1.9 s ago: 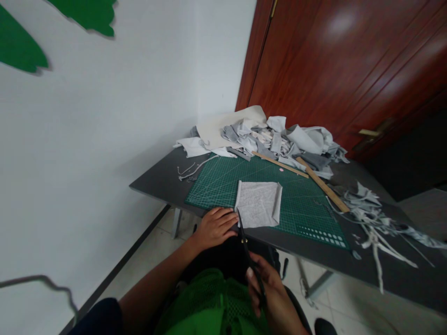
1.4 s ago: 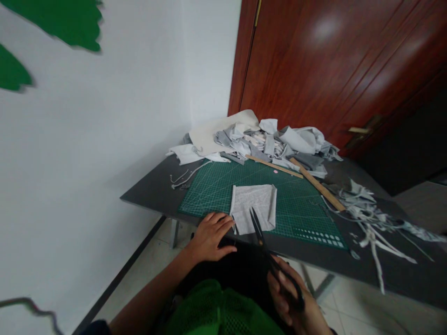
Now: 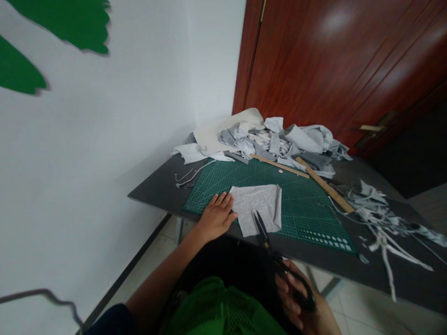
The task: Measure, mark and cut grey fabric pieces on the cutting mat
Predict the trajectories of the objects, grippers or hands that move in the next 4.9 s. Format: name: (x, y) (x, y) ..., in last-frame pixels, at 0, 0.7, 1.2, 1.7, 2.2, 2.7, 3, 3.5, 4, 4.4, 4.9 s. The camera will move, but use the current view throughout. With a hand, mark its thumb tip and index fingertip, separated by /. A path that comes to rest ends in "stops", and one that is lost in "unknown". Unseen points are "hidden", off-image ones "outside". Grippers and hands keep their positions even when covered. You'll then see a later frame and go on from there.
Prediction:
black tailor scissors: (273, 258) (255, 262) (249, 253) (248, 250) (247, 251) (248, 252) (248, 252) (247, 252) (244, 243) stops
left hand: (236, 214)/(235, 200) (234, 217)/(237, 210) (233, 219)/(236, 213) (232, 220)/(236, 213) (233, 220)/(236, 214) (233, 220)/(236, 211) stops
right hand: (289, 272)/(280, 266) (263, 276)/(259, 272) (252, 266)/(251, 263) (250, 261)/(250, 258) (250, 262)/(250, 260) (250, 262)/(249, 259) (249, 263)/(249, 258) (250, 264)/(250, 259) (247, 251)/(250, 252) (242, 248)/(246, 247) (243, 248)/(245, 247)

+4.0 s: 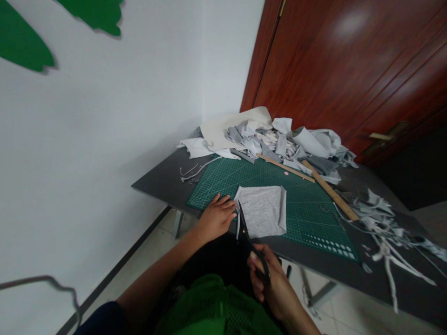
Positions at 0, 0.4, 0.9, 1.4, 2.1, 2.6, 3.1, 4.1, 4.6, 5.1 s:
black tailor scissors: (249, 243) (247, 240) (248, 240) (254, 248) (294, 241) (297, 250) (291, 260) (271, 265) (263, 252) (262, 253)
grey fabric rectangle: (263, 210) (262, 210) (262, 211) (262, 210) (275, 225) (280, 229) stops
thin grey fabric strip: (238, 226) (236, 225) (236, 225) (236, 225) (243, 238) (247, 247) (244, 222) stops
left hand: (234, 215)/(239, 209) (235, 215)/(240, 209) (235, 215)/(240, 209) (234, 215)/(239, 208) (248, 227)/(250, 224) (266, 240)/(265, 219) (248, 236)/(247, 214) stops
right hand: (252, 252)/(253, 252) (248, 248)/(250, 247) (248, 248)/(248, 247) (262, 257)/(259, 255) (301, 250)/(294, 252) (302, 261)/(298, 258) (301, 278)/(295, 268) (279, 278)/(276, 275) (267, 263)/(265, 262) (264, 263)/(261, 262)

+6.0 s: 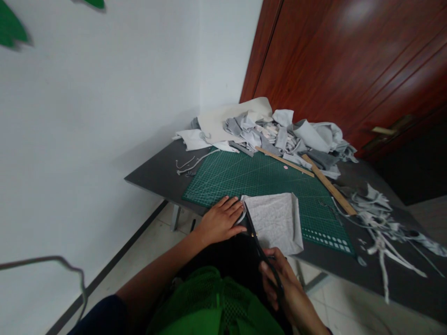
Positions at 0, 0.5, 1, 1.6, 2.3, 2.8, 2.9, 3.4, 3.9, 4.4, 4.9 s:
black tailor scissors: (259, 248) (259, 248) (259, 248) (258, 246) (258, 243) (257, 243) (257, 243) (257, 242) (257, 239) (255, 236) (254, 235)
thin grey fabric strip: (242, 217) (242, 216) (241, 217) (241, 216) (230, 234) (236, 227) (236, 227) (233, 230) (239, 210) stops
left hand: (246, 231)/(243, 210) (245, 231)/(244, 209) (245, 232)/(243, 209) (244, 231)/(243, 211) (245, 220)/(245, 202) (244, 214)/(244, 200) stops
right hand: (261, 260)/(261, 258) (261, 260)/(259, 257) (260, 261)/(259, 257) (262, 256)/(261, 254) (258, 252)/(258, 249) (258, 253)/(257, 249) (258, 252)/(256, 249) (259, 254)/(257, 250) (260, 247)/(260, 246) (256, 244)/(257, 242) (258, 245)/(258, 242)

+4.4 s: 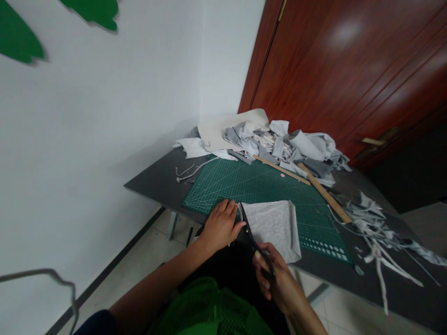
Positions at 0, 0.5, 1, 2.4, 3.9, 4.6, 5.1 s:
black tailor scissors: (254, 244) (253, 244) (286, 243) (269, 184) (280, 183) stops
grey fabric rectangle: (272, 229) (273, 230) (273, 230) (273, 230) (273, 230) (274, 188) (271, 185)
thin grey fabric strip: (239, 215) (240, 217) (240, 223) (241, 176) (273, 178) hidden hidden
left hand: (244, 223)/(240, 207) (245, 225)/(240, 205) (242, 226)/(243, 210) (245, 164)/(241, 169) (277, 175)/(270, 181) (265, 196)/(262, 191) (251, 189)/(256, 181)
right hand: (255, 252)/(256, 251) (257, 253)/(256, 251) (288, 251)/(285, 247) (275, 183)/(268, 191) (273, 181)/(269, 177) (324, 182)/(356, 179) (330, 182)/(344, 180)

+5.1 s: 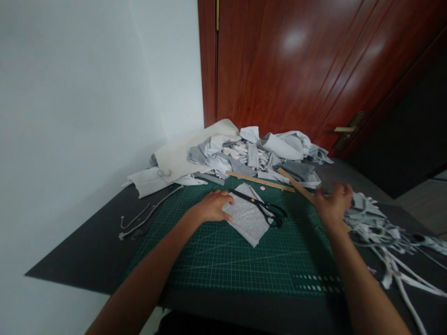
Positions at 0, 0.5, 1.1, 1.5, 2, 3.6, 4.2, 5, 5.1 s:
black tailor scissors: (261, 205) (261, 205) (257, 203) (289, 192) (285, 192) stops
left hand: (229, 220)/(234, 207) (245, 222)/(243, 219) (237, 232)/(238, 219) (226, 226)/(235, 218) (241, 222)/(236, 217) (226, 211)/(222, 204) (221, 212)/(224, 203) (225, 199)/(224, 200) (225, 191)/(224, 193)
right hand: (317, 188)/(331, 182) (315, 192)/(326, 187) (258, 205)/(265, 206) (288, 193)/(294, 198) (286, 196)/(292, 200) (276, 219)/(274, 214) (276, 224)/(276, 215) (277, 220)/(276, 219) (276, 214)/(276, 216)

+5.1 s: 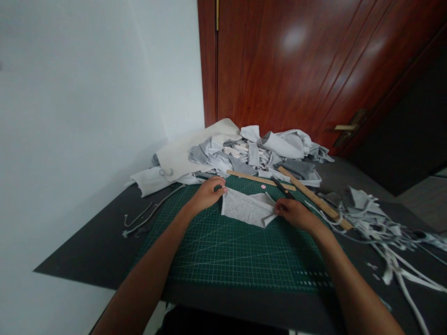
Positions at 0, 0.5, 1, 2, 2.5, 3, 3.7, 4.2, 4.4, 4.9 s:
grey fabric rectangle: (248, 207) (248, 194) (246, 200) (248, 187) (251, 198) (252, 195) (253, 194) (257, 200) (259, 201) (264, 205)
left hand: (226, 189)/(225, 191) (223, 177)/(221, 182) (225, 185)/(219, 175) (229, 183)/(226, 184) (235, 187)/(230, 188) (230, 181)/(232, 182) (230, 180)/(234, 184) (238, 191)/(240, 196) (241, 196)/(240, 204) (246, 213)/(244, 219)
right hand: (277, 212)/(277, 213) (277, 188)/(277, 193) (268, 198)/(269, 199) (270, 194)/(273, 198) (266, 193)/(267, 193) unknown

